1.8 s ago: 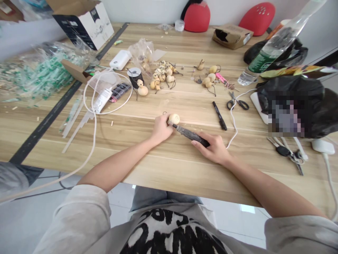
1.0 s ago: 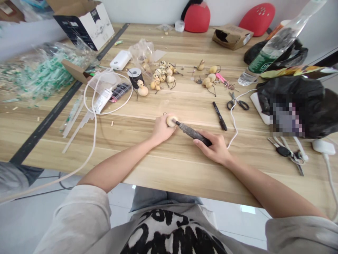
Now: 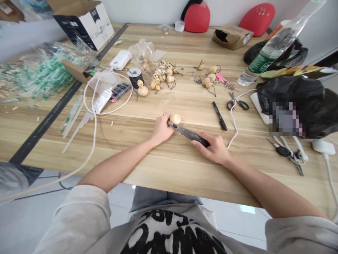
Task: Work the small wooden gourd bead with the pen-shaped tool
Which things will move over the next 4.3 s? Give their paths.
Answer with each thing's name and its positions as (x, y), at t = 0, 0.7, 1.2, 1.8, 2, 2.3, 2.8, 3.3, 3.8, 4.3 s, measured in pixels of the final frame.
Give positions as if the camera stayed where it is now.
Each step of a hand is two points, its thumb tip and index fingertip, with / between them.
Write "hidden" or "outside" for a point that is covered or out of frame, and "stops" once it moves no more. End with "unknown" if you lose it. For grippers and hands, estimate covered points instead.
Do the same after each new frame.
dark pen-shaped rotary tool: (192, 135) (198, 128) (196, 131) (195, 132) (194, 132) (194, 132) (195, 132) (196, 132) (194, 134) (194, 135)
left hand: (173, 125)/(176, 124) (178, 123)/(177, 113) (181, 123)/(178, 116) (180, 120)/(178, 115) (180, 119)/(179, 116) (179, 118)/(179, 113) (176, 121)/(176, 110) (175, 119)/(179, 114) (179, 124)/(179, 115) (181, 126)/(179, 116)
right hand: (194, 142)/(190, 135) (199, 136)/(196, 132) (197, 138)/(195, 134) (196, 139)/(193, 134) (196, 139)/(193, 133) (196, 140)/(193, 134) (196, 140)/(193, 134) (197, 139)/(194, 133) (195, 141)/(193, 134) (194, 142)/(191, 134)

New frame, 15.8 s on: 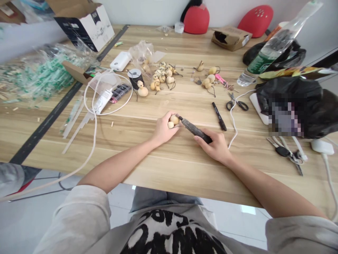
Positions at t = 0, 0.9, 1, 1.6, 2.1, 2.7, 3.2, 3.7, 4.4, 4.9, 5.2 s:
small wooden gourd with cord loop: (173, 121) (175, 143) (176, 139) (183, 114) (182, 112) (174, 115) (171, 114) (173, 117) stops
dark pen-shaped rotary tool: (195, 130) (197, 129) (197, 128) (201, 124) (199, 126) (198, 126) (198, 128) (197, 129) (197, 129) (196, 129) (195, 132)
left hand: (181, 125)/(179, 118) (176, 115)/(176, 117) (175, 114)/(176, 118) (180, 114)/(180, 110) (190, 132)/(179, 101) (182, 119)/(181, 119) (179, 118)/(174, 105) (183, 119)/(179, 115) (182, 124)/(177, 112) (180, 122)/(178, 117) (178, 124)/(178, 117)
right hand: (195, 138)/(195, 136) (197, 136)/(195, 134) (197, 135)/(196, 134) (199, 132)/(199, 133) (198, 133)/(197, 134) (198, 135)/(196, 131) (197, 135)/(196, 131) (197, 136)/(195, 133) (197, 136)/(195, 134) (196, 137)/(195, 135) (195, 140)/(192, 136)

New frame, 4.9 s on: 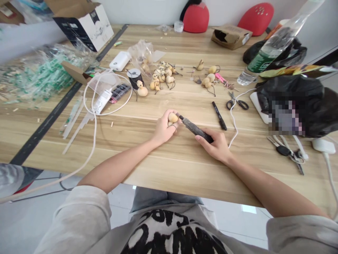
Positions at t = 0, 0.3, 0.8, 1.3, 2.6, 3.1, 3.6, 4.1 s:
left hand: (180, 122)/(178, 117) (178, 124)/(178, 116) (181, 122)/(179, 114) (178, 125)/(180, 111) stops

